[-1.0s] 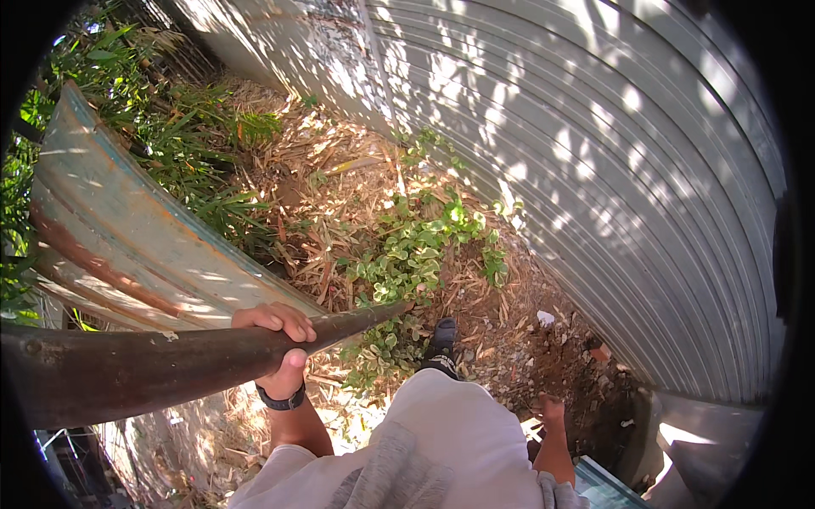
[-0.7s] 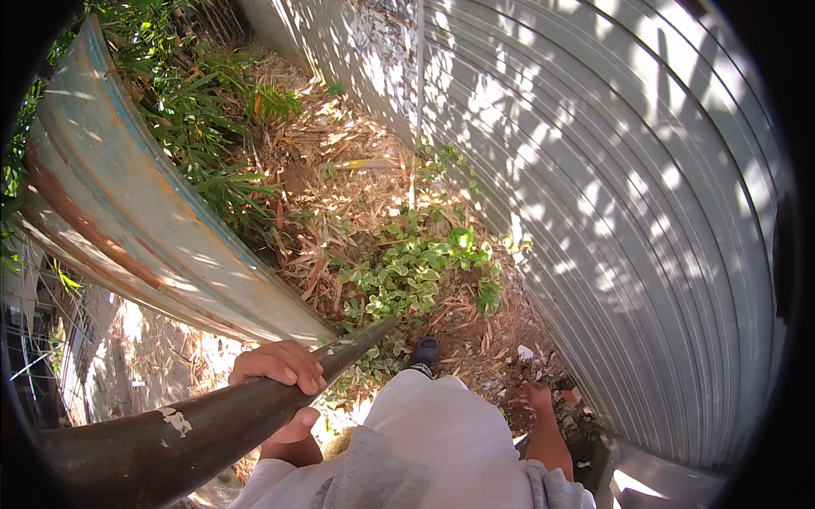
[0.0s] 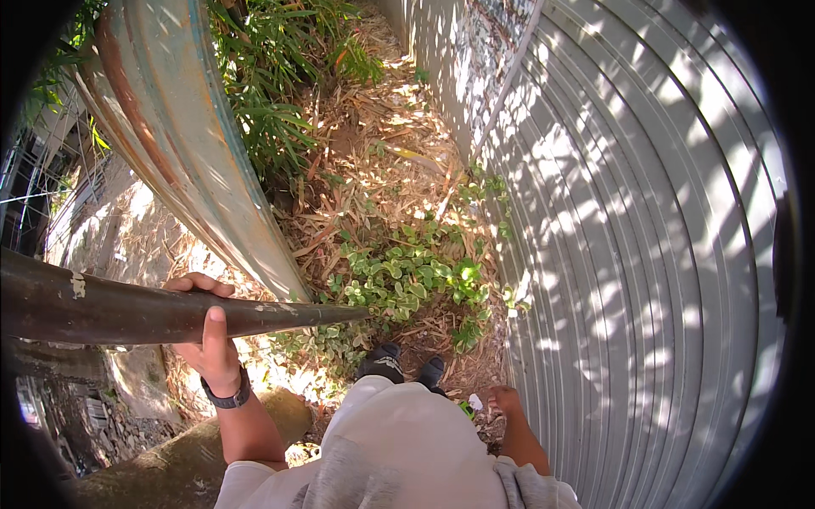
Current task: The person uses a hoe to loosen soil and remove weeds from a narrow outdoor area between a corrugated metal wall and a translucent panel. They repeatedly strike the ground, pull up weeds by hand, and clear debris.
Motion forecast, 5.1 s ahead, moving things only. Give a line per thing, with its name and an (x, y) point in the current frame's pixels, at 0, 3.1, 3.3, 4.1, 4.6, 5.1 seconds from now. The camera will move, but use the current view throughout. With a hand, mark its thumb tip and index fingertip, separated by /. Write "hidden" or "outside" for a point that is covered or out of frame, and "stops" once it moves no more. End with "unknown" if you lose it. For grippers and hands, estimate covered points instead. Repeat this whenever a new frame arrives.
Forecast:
long dark metal digging bar: (172, 317) hidden hidden (299, 304) (316, 308) (313, 308)
wooden stick: (450, 197) (418, 133) (439, 137) (400, 352) (378, 373) (377, 357)
right hand: (492, 387)/(490, 388) (451, 144)/(463, 142) (482, 146)/(487, 136) (498, 280)/(494, 257) (402, 349)/(405, 344) (399, 336)/(401, 333)

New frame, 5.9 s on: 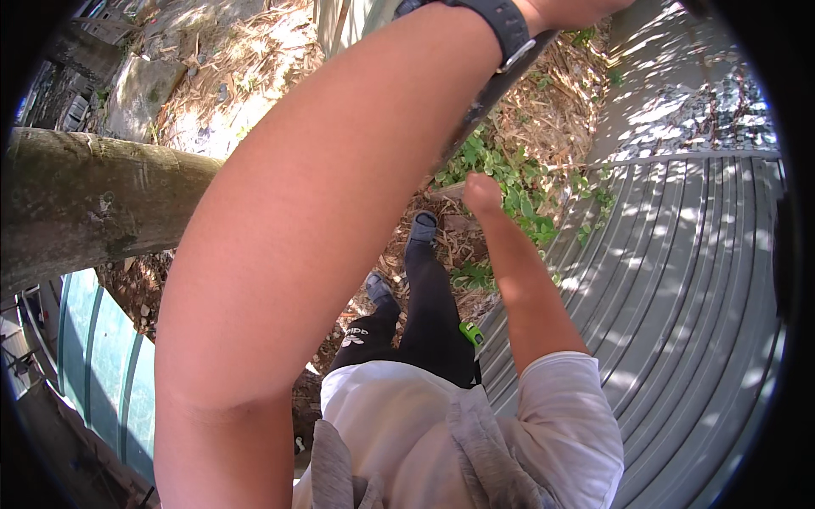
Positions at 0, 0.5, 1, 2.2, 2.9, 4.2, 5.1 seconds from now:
long dark metal digging bar: (499, 84) (477, 71) (453, 19) (705, 307) (637, 162) (604, 153) (609, 143)
wooden stick: (450, 192) (448, 191) (446, 191) hidden (466, 258) hidden hidden
right hand: (470, 186)/(470, 187) (470, 181)/(469, 175) (457, 190)/(461, 183) (455, 328)/(478, 255) (513, 214)/(537, 181) (555, 163)/(566, 128) (542, 159)/(562, 131)

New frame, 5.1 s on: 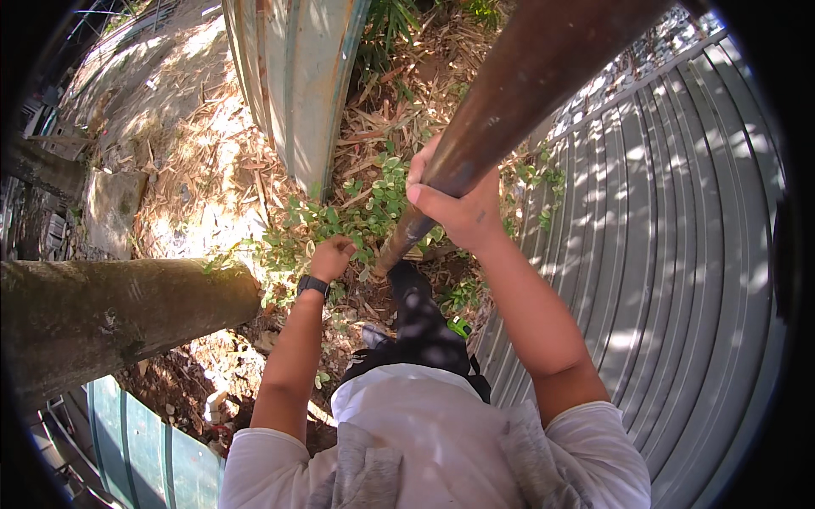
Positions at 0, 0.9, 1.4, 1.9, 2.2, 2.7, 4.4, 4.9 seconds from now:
long dark metal digging bar: (471, 146) (541, 276) (523, 277) (475, 281) (462, 336) (505, 328) hidden (519, 365)
left hand: (359, 250)/(354, 245) (430, 281)/(429, 277) (433, 287)/(435, 285) (429, 273)/(435, 275) (421, 263)/(430, 264) (403, 237)/(409, 233) (403, 211)/(408, 208) (403, 212)/(409, 209)
right hand: (411, 192)/(424, 158) (457, 292)/(491, 250) (447, 289)/(477, 247) (440, 301)/(478, 261) (465, 382)/(502, 344) (523, 375)/(552, 340) unknown

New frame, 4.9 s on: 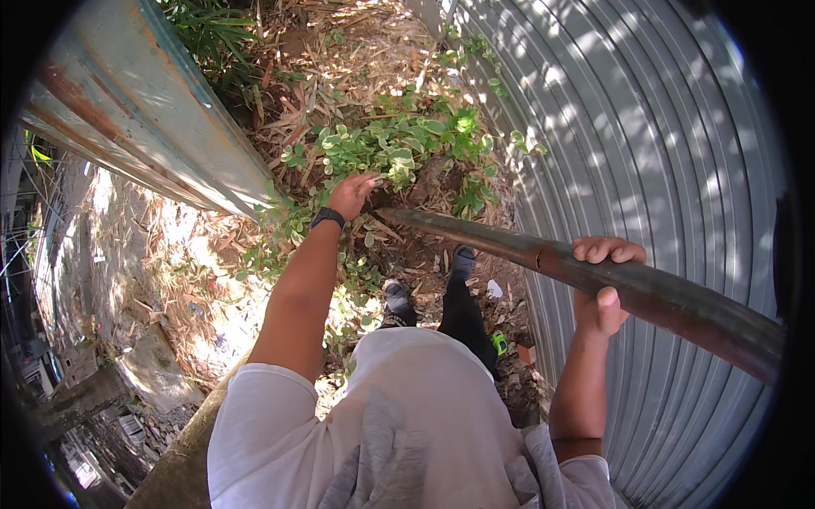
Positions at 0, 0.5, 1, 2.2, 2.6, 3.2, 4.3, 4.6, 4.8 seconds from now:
long dark metal digging bar: (579, 267) (531, 86) (531, 183) hidden (566, 251) (525, 60) hidden hidden (572, 232)
right hand: (603, 296)/(619, 255) (546, 27)/(554, 32) (549, 160)/(568, 134) unknown

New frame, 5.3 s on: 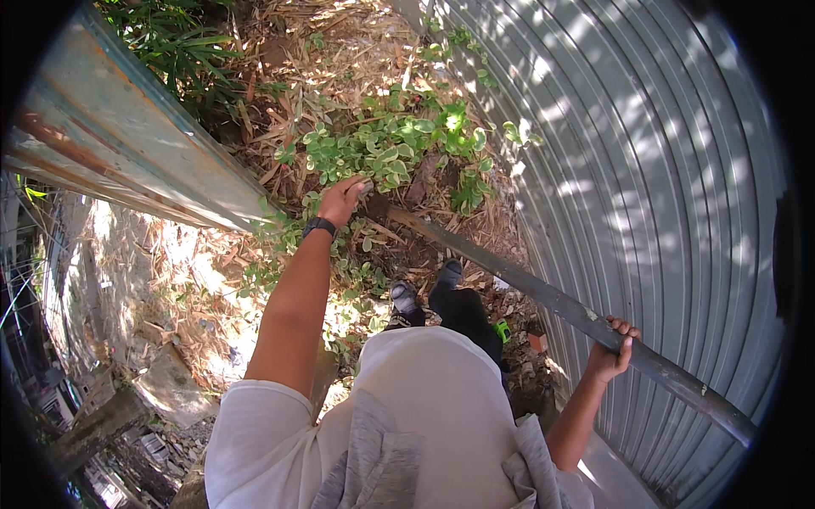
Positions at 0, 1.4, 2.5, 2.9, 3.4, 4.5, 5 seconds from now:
long dark metal digging bar: (573, 312) (596, 325) (570, 349) (566, 378) (592, 355) (573, 350) (571, 397)
left hand: (361, 185)/(359, 177) (362, 183)/(363, 176) (364, 189)/(362, 183) (366, 181)/(363, 178) (365, 182)/(362, 178) (368, 192)/(379, 176) (365, 190)/(373, 170)

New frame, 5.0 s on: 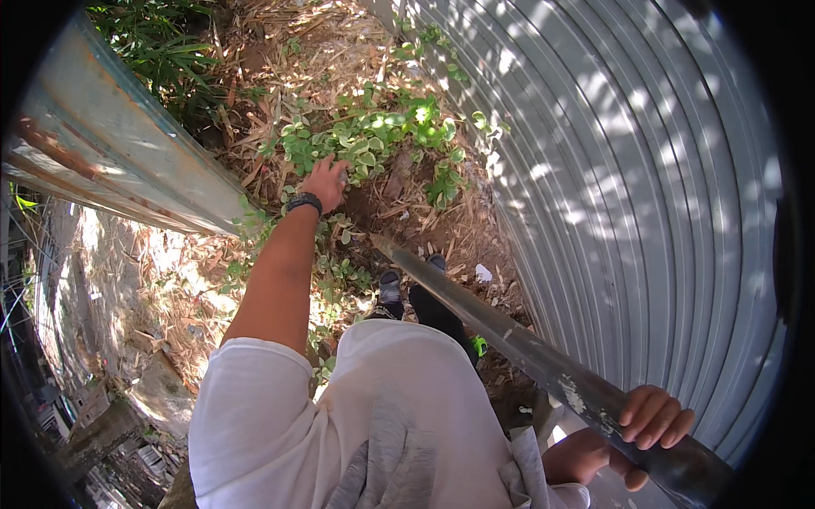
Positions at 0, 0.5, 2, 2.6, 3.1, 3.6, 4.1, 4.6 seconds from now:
long dark metal digging bar: (548, 366) hidden (510, 335) (501, 274) (531, 257) (497, 211) (468, 70) (486, 204)

